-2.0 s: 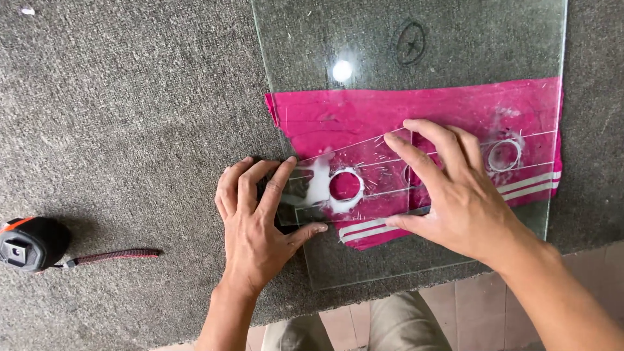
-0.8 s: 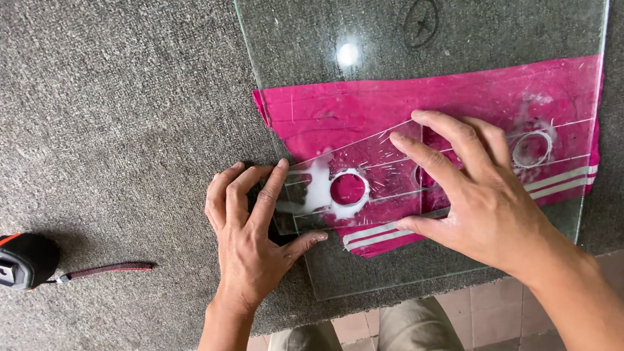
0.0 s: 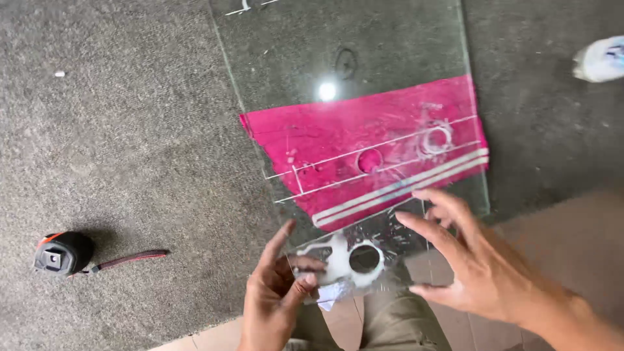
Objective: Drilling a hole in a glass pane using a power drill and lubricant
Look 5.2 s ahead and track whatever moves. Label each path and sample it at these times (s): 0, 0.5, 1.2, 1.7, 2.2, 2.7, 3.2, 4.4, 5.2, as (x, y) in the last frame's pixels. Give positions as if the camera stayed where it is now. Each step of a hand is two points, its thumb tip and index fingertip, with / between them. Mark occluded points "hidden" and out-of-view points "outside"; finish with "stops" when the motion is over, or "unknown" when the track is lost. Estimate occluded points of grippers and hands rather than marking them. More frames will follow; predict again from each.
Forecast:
small glass template with a hole: (365, 255) outside (456, 310) (388, 291) (391, 300) outside outside (565, 345) (366, 226)
white sheet of paper: (330, 295) (330, 295) (330, 295) (330, 295) (324, 313) outside outside (279, 335) outside
left hand: (316, 274)/(290, 222) outside/(445, 295) outside (324, 312)/(321, 317) (323, 335)/(319, 323) outside outside outside (328, 272)/(301, 205)
right hand: (414, 291)/(401, 217) outside (474, 328)/(466, 317) (400, 304)/(401, 294) (403, 312)/(405, 303) outside outside outside/(587, 342) (411, 220)/(399, 198)

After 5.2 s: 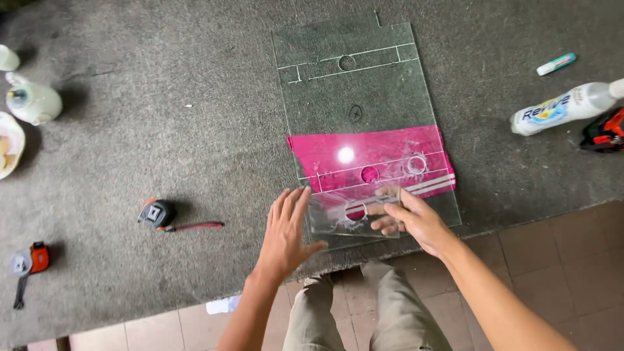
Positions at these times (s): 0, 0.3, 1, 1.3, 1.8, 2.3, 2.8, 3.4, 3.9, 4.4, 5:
small glass template with a hole: (355, 211) (339, 180) (330, 170) stops
left hand: (324, 249)/(309, 188) (315, 215)/(301, 171) (311, 209)/(291, 169) (307, 203)/(289, 172) stops
right hand: (387, 205)/(380, 193) (364, 175)/(363, 166) (359, 185)/(365, 156) (351, 199)/(363, 162) stops

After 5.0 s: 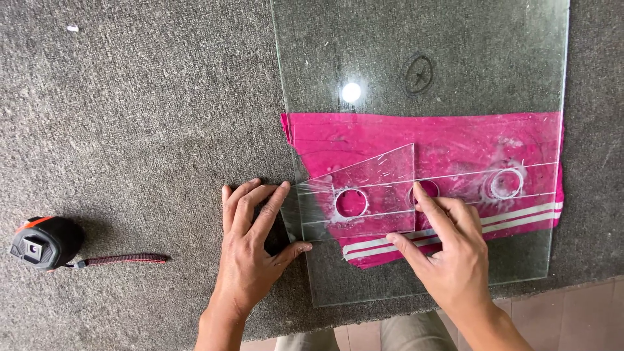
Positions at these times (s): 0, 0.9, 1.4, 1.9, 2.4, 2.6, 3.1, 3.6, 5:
small glass template with a hole: (356, 199) (370, 208) (370, 208) (370, 208) (370, 208) (370, 208) (362, 202) (359, 200) (371, 201)
left hand: (311, 247)/(285, 186) (245, 244)/(230, 214) (253, 236)/(239, 209) (257, 238)/(243, 211) (253, 243)/(237, 218) (296, 253)/(244, 212) (338, 252)/(322, 170) (337, 249)/(323, 174) (340, 228)/(342, 179)
right hand: (391, 234)/(419, 187) outside (448, 339)/outside (432, 341)/outside outside outside (387, 244)/(420, 199) (389, 236)/(415, 199) outside

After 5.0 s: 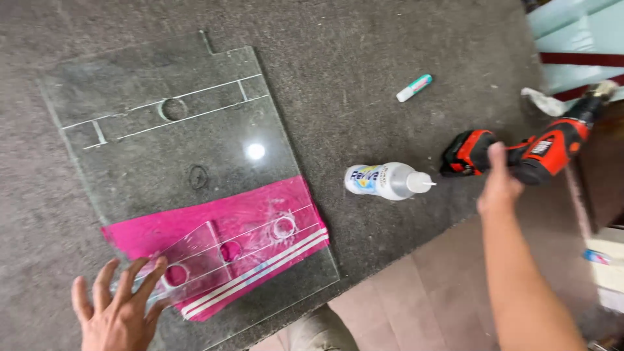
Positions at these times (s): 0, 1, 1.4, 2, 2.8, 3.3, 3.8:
small glass template with a hole: (181, 270) (127, 285) (94, 290) (78, 281) (84, 277) (90, 276) (90, 273)
orange and black cordless drill: (531, 151) outside outside outside outside outside outside
left hand: (172, 297)/(161, 259) (148, 295)/(179, 251) (152, 302)/(176, 249) (154, 295)/(176, 244) (129, 290)/(175, 244) (144, 287)/(176, 244) (153, 293)/(177, 243)
right hand: (496, 146)/(511, 150) outside outside (186, 349)/outside (157, 349)/outside (154, 349)/(179, 350) (157, 349)/outside

